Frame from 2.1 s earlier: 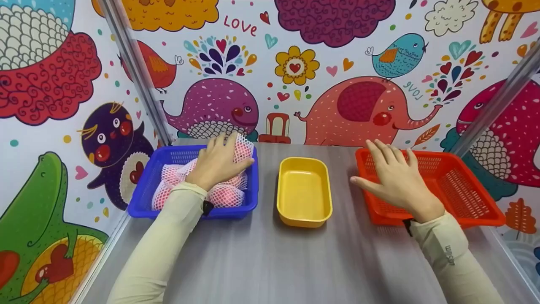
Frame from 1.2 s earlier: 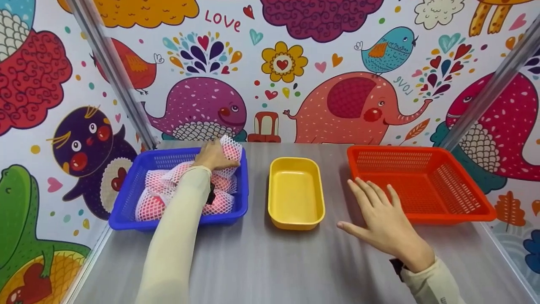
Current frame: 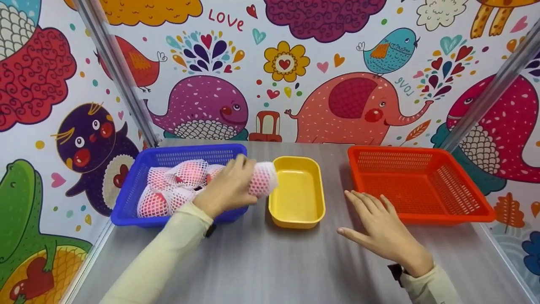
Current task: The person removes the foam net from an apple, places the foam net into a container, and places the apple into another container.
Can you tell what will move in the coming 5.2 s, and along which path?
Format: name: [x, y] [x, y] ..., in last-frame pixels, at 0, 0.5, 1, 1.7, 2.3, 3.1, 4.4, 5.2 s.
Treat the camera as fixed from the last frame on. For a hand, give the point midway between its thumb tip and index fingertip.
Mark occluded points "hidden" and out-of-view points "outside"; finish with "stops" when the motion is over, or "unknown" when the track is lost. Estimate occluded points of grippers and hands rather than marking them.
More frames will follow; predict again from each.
red apple: [259, 180] [280, 233] [288, 252] [299, 260] [303, 257] [327, 250] [328, 252] [343, 234]
white foam net: [262, 179] [283, 231] [291, 252] [302, 260] [300, 257] [291, 244] [301, 208] [295, 207]
left hand: [256, 184] [277, 235] [286, 253] [295, 262] [288, 254] [272, 245] [282, 211] [277, 257]
right hand: [341, 216] [331, 240] [322, 257] [302, 265] [309, 261] [329, 257] [331, 259] [347, 239]

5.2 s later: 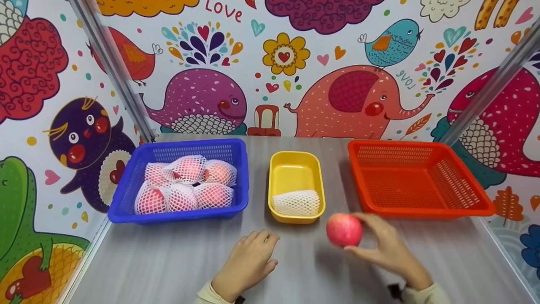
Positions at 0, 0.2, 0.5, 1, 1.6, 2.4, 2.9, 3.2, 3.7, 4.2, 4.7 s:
red apple: [344, 231] [369, 193] [386, 155] [376, 167] [368, 167] stops
left hand: [277, 253] [276, 253] [277, 256] [275, 260] [273, 260] [279, 256] [274, 239] [255, 188] [235, 154] [225, 178] [223, 176]
right hand: [347, 235] [370, 199] [383, 160] [372, 173] [371, 160] [343, 235] [342, 242] [340, 245] [337, 256] [330, 259] [332, 260]

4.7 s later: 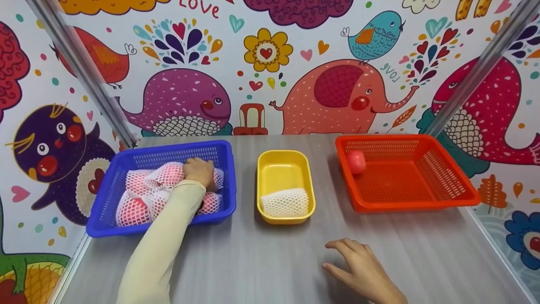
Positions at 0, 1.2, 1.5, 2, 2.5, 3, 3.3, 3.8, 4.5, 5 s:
red apple: [211, 177] [242, 214] [255, 238] [269, 262] [271, 258] [274, 262] [279, 267] [296, 273] [315, 268] [319, 267]
white foam net: [215, 177] [246, 214] [261, 237] [274, 261] [275, 258] [278, 261] [282, 266] [288, 272] [282, 203] [292, 182]
left hand: [210, 180] [242, 214] [254, 238] [267, 258] [269, 259] [274, 264] [282, 269] [279, 273] [268, 205] [278, 186]
right hand: [324, 261] [316, 262] [314, 265] [306, 269] [302, 267] [291, 269] [287, 277] [294, 275] [312, 273] [316, 271]

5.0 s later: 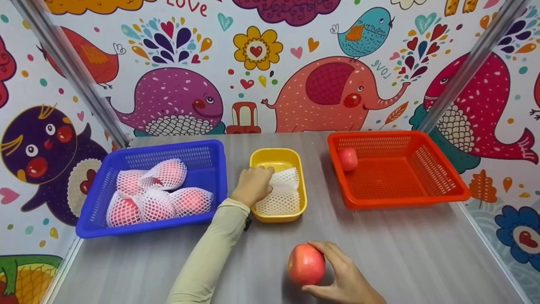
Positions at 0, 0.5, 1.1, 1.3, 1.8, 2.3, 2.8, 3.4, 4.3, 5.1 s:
red apple: [306, 264] [308, 264] [303, 267] [307, 262] [366, 161] [372, 150] [370, 155] [369, 161] stops
white foam net: [283, 180] [272, 168] stops
left hand: [270, 184] [270, 192] [256, 272] [255, 274] [252, 275] [255, 279] [254, 279] [257, 272] [251, 260] [196, 191]
right hand: [305, 268] [306, 269] [301, 270] [306, 264] [361, 164] [368, 153] unknown

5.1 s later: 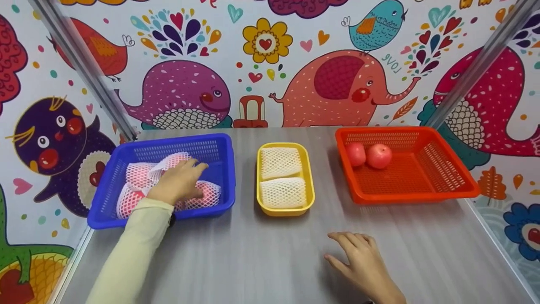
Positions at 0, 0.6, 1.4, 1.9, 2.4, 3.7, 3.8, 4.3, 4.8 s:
red apple: [203, 194] [208, 194] [215, 173] [260, 228] [279, 257] [302, 262] [304, 262] [319, 253] [324, 258]
white foam net: [205, 194] [211, 194] [219, 172] [265, 228] [284, 257] [296, 262] [296, 261] [287, 253] [289, 172]
left hand: [205, 184] [214, 196] [220, 178] [267, 232] [286, 259] [296, 263] [294, 262] [273, 246] [270, 172]
right hand: [327, 251] [322, 257] [320, 258] [316, 259] [312, 259] [305, 267] [307, 265] [319, 259] [324, 262]

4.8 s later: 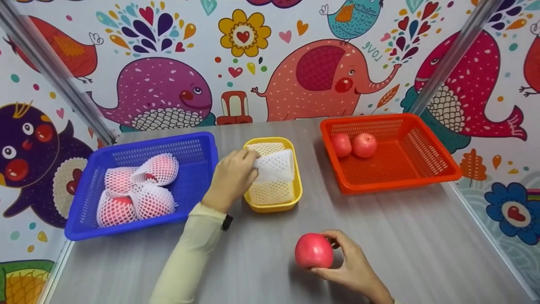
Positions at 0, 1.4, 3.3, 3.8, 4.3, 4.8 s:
red apple: [314, 252] [316, 249] [380, 139] [391, 142] stops
left hand: [255, 169] [249, 236] [235, 257] [234, 255] [241, 254] [242, 259]
right hand: [314, 255] [315, 254] [383, 143] [388, 132] [370, 161] [334, 237]

